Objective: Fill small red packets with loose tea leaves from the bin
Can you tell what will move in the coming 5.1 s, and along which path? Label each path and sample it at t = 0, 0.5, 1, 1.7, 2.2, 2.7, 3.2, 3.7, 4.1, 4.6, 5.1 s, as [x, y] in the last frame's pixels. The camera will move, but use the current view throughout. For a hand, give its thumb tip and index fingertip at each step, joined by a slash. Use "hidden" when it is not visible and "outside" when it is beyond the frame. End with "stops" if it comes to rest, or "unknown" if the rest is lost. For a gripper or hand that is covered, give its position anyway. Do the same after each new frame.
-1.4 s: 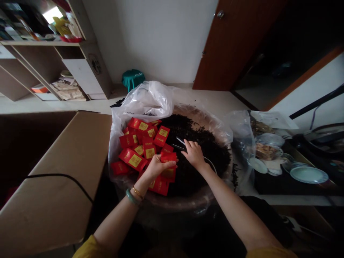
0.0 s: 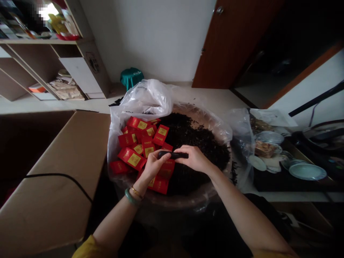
black handheld heat sealer: [175, 155] [176, 153] [189, 142] stops
red tea packet with gold label: [167, 167] [167, 166] [165, 164] [171, 163] [132, 138] [130, 140] stops
red tea packet with gold label: [157, 183] [157, 183] [157, 183] [157, 183] [154, 181] [159, 172] [164, 165] [165, 163] [162, 174] [165, 176] [165, 176]
red tea packet with gold label: [167, 147] [167, 147] [167, 147] [167, 147] [167, 147] [167, 147] [167, 147] [167, 147] [167, 147] [170, 153] [173, 157]
left hand: [172, 154]/[171, 153] [174, 158]/[171, 149] [169, 151]/[168, 154] [177, 162]/[174, 159] [143, 137]/[125, 130] [161, 151]/[161, 144] [165, 160]/[166, 157] [165, 156]/[164, 152] [167, 166]/[168, 155] [171, 158]/[170, 150] [169, 165]/[172, 150]
right hand: [175, 160]/[171, 154] [175, 158]/[172, 152] [186, 147]/[187, 139] [175, 147]/[175, 150] [161, 176]/[162, 171] [169, 171]/[163, 166] [174, 154]/[169, 146] [175, 152]/[170, 145] [171, 161]/[174, 163] [170, 156]/[172, 155] [173, 151]/[169, 155]

